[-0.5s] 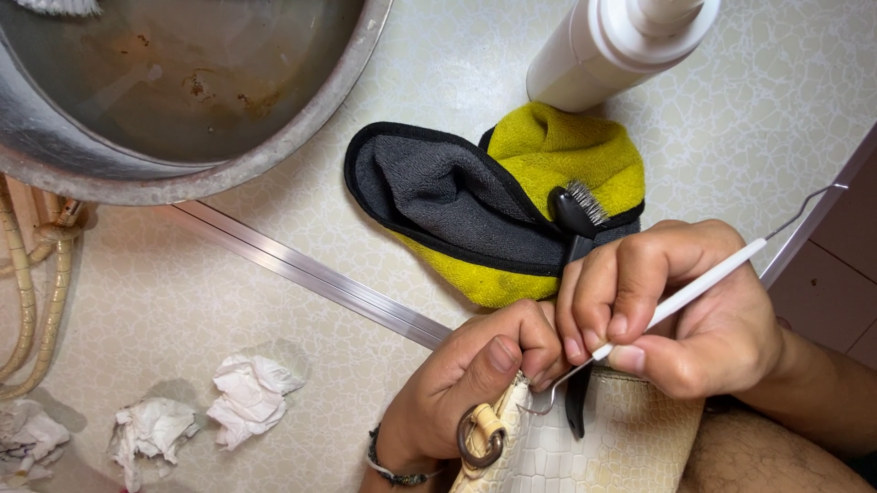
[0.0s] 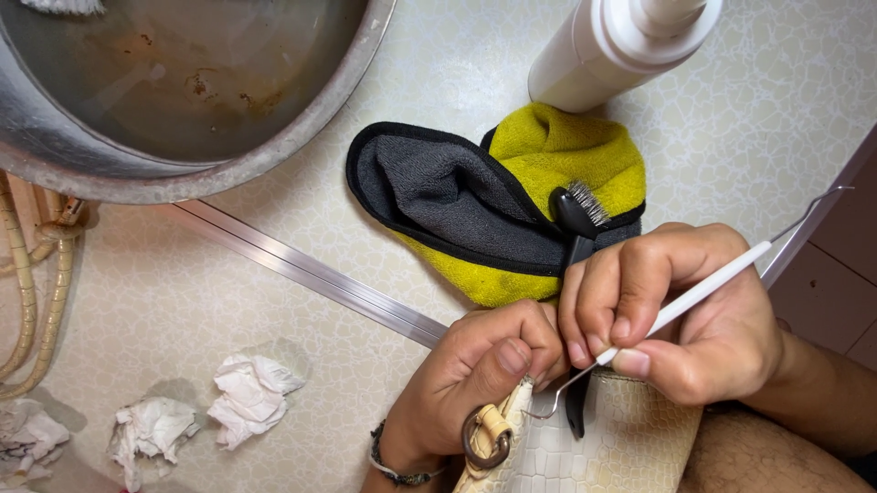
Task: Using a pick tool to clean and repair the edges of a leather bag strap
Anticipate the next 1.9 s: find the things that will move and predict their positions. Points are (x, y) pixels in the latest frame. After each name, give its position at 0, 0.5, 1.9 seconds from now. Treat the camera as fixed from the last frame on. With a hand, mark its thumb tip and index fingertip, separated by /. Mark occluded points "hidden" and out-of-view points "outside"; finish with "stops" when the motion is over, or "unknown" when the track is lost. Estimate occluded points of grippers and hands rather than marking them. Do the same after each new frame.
white-handled metal pick tool: (685, 301) (713, 330) (707, 338)
right hand: (612, 359)/(637, 342) (627, 374)/(652, 364) (614, 368)/(655, 361)

